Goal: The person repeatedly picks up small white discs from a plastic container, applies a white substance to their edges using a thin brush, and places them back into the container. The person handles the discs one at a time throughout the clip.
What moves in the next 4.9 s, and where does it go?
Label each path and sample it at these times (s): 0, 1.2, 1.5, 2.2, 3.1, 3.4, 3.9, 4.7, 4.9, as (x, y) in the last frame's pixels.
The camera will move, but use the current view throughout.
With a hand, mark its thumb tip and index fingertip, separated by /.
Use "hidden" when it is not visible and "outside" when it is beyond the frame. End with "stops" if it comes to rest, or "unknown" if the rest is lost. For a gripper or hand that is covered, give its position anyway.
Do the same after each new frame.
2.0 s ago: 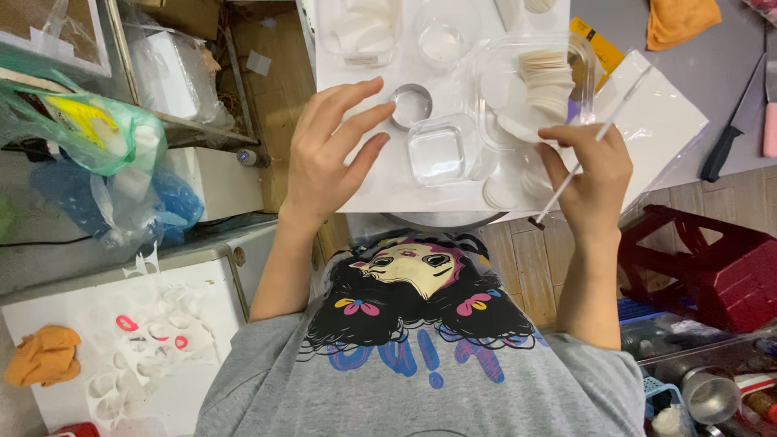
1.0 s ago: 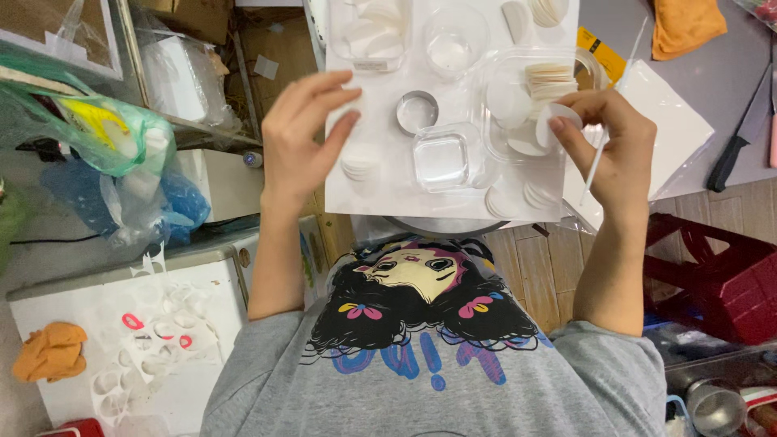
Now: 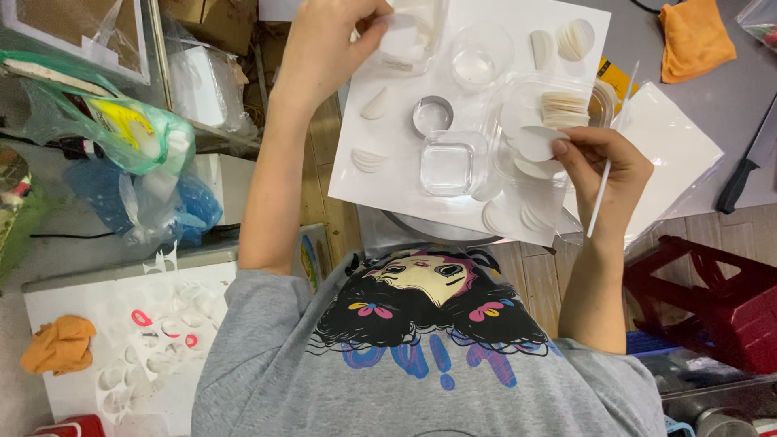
thin white brush: (612, 152) (619, 168) (670, 182) (655, 200) (655, 205) (660, 207) (647, 198) (615, 175) (607, 162)
white paper disc: (540, 143) (560, 159) (612, 168) (603, 178) (605, 183) (610, 184) (599, 167) (556, 146) (538, 150)
white square work board: (467, 107) (484, 108) (480, 111) (483, 98) stops
left hand: (382, 27)/(386, 15) (394, 24)/(392, 7) (386, 53)/(372, 36) (527, 126)/(535, 121) (514, 131)/(536, 126) (515, 135)/(529, 127) (545, 127)/(548, 116) (548, 133)/(559, 117) (529, 136)/(545, 114)
right hand: (557, 143)/(567, 135) (562, 164)/(576, 156) (611, 167)/(628, 165) (608, 176)/(625, 179) (607, 182)/(622, 184) (610, 184)/(626, 186) (602, 172)/(615, 167) (562, 148)/(582, 138) (558, 161)/(565, 148)

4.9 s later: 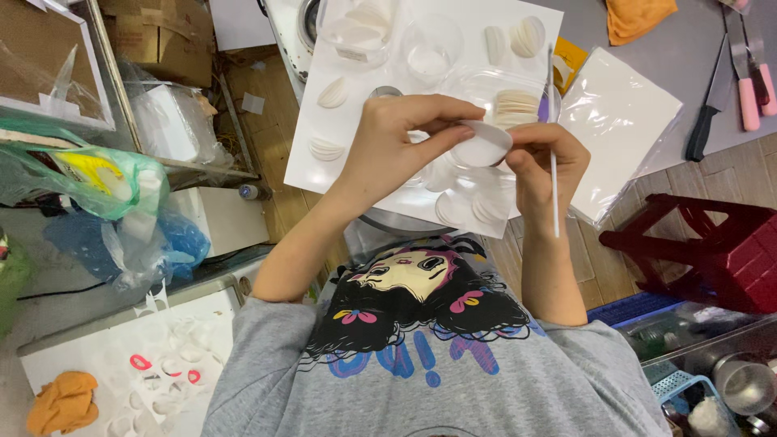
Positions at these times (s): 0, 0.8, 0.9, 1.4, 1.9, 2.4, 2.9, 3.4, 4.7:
thin white brush: (552, 143) (492, 170) (492, 171) (521, 179) (520, 205) (479, 216) (516, 178) (455, 115) (505, 218)
white paper disc: (482, 143) (465, 211) (471, 217) (461, 203) (440, 206) (383, 183) (319, 188) (339, 199) (378, 201)
left hand: (467, 132)/(477, 109) (441, 201)/(464, 185) (445, 215)/(463, 201) (446, 232)/(445, 204) (427, 240)/(413, 199) (369, 210)/(372, 173) (301, 201)/(314, 179) (320, 212)/(335, 187) (348, 213)/(379, 181)
right hand: (506, 150)/(512, 136) (510, 192)/(490, 194) (522, 199)/(494, 194) (473, 199)/(482, 184) (426, 236)/(453, 222) (418, 235)/(442, 217) (501, 175)/(504, 161) (425, 121)/(438, 119) (453, 222)/(463, 195)

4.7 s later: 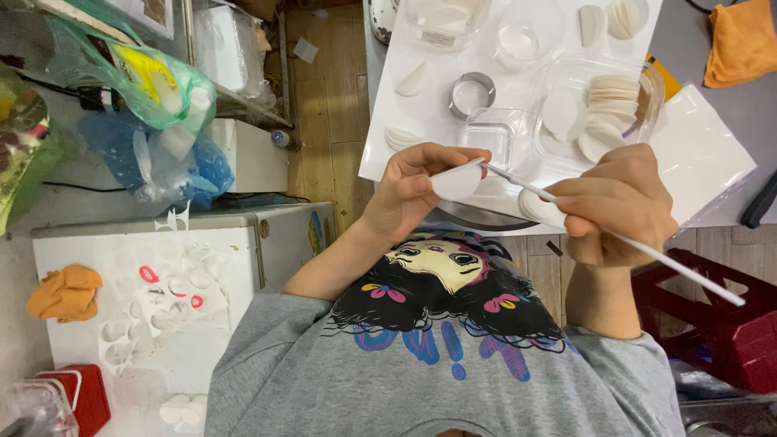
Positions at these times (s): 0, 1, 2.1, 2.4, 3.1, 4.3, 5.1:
thin white brush: (611, 232) (576, 215) (673, 288) (658, 277) (592, 215) (577, 157) (632, 228)
white paper disc: (458, 181) (406, 158) (544, 218) (546, 211) (501, 180) (447, 171) (485, 173)
stack of folded white discs: (537, 205) (561, 197) (565, 221) (566, 212) (510, 181) (450, 174) (488, 175)
left hand: (427, 184)/(461, 161) (391, 178)/(384, 133) (510, 239)/(531, 202) (519, 234)/(540, 200) (518, 195)/(518, 177) (444, 156)/(447, 142) (475, 161)/(483, 150)
right hand: (555, 222)/(562, 198) (548, 226)/(551, 203) (557, 246)/(562, 233) (553, 236)/(558, 229) (515, 210)/(548, 184) (526, 157)/(542, 150) (598, 225)/(603, 196)

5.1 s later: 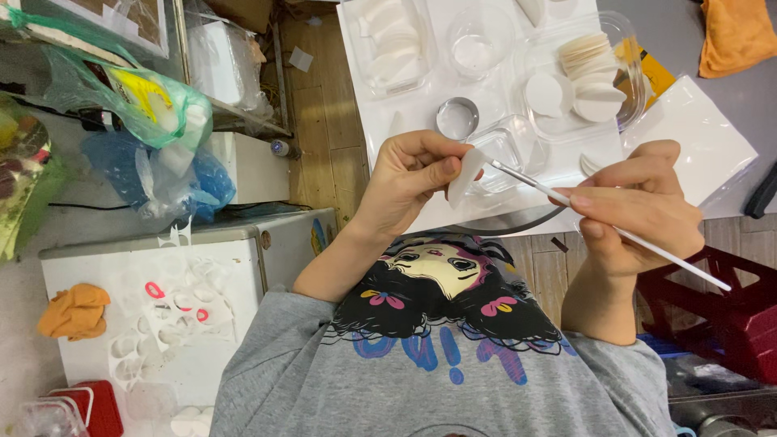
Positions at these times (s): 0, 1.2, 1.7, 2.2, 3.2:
thin white brush: (607, 223) (635, 236) (639, 242) (599, 229) (577, 214)
white paper disc: (465, 176) (588, 255) (597, 250) (553, 233) (528, 216)
stack of folded white discs: (465, 178) (588, 256) (597, 251) (553, 235) (528, 217)
left hand: (454, 165)/(462, 153) (538, 144)/(539, 135) (571, 87)/(575, 74) unknown
right hand: (574, 222)/(578, 193) (603, 261)/(594, 240) (614, 257)/(608, 242) (572, 241)/(570, 227) (539, 214)/(543, 207)

